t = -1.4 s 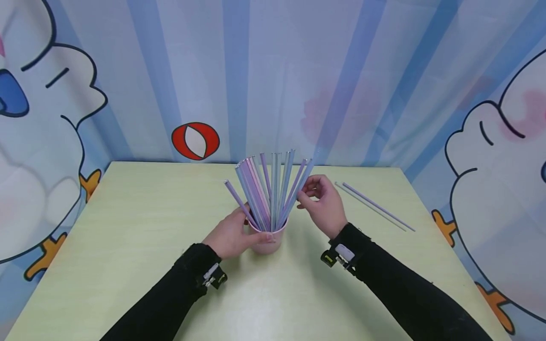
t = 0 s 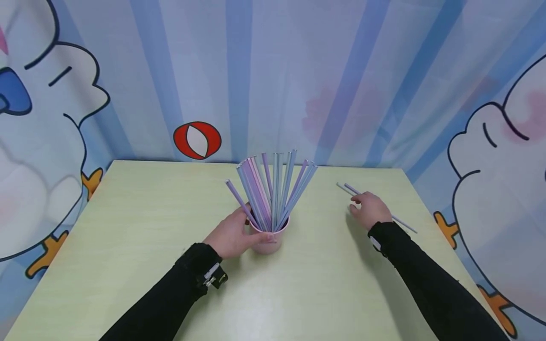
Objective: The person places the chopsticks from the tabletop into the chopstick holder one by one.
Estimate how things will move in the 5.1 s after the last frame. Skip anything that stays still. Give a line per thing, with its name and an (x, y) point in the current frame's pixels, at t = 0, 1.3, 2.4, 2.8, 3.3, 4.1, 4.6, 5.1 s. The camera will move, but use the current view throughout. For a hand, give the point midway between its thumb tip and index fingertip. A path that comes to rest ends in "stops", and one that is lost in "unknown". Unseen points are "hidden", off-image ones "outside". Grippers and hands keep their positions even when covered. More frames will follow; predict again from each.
pale green chopstick: (372, 207) (371, 208) (360, 216) (354, 211) (351, 189) (333, 174) (323, 171) (314, 178)
right hand: (344, 201) (355, 206) (344, 209) (342, 206) (343, 185) (332, 168) (322, 168) (312, 176)

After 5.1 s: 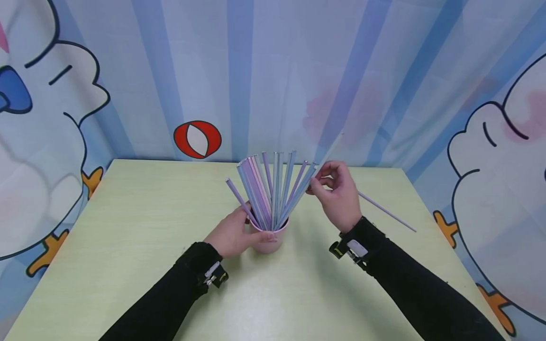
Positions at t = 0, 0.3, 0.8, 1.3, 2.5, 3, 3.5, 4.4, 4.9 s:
pale green chopstick: (314, 177) (309, 185) (304, 195) (296, 202) stops
purple chopstick: (380, 207) (380, 207) (380, 207) (380, 207) (379, 207) (379, 207) (377, 209) (362, 215) (356, 198)
right hand: (312, 175) (306, 181) (302, 191) (304, 197) (359, 201) (361, 200) (358, 205) (343, 207) (341, 190)

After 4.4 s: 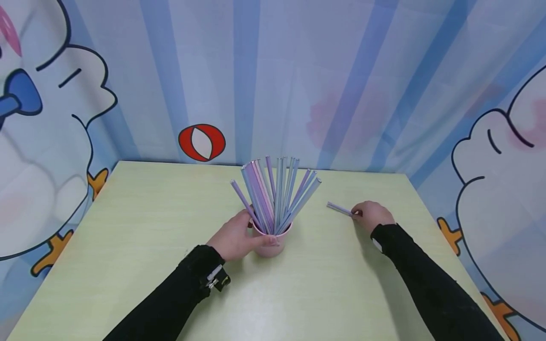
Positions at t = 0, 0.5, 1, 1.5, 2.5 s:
purple chopstick: (365, 220) (359, 203) (349, 187) (337, 174) (312, 194)
right hand: (346, 212) (343, 195) (344, 177) (336, 167) (312, 187)

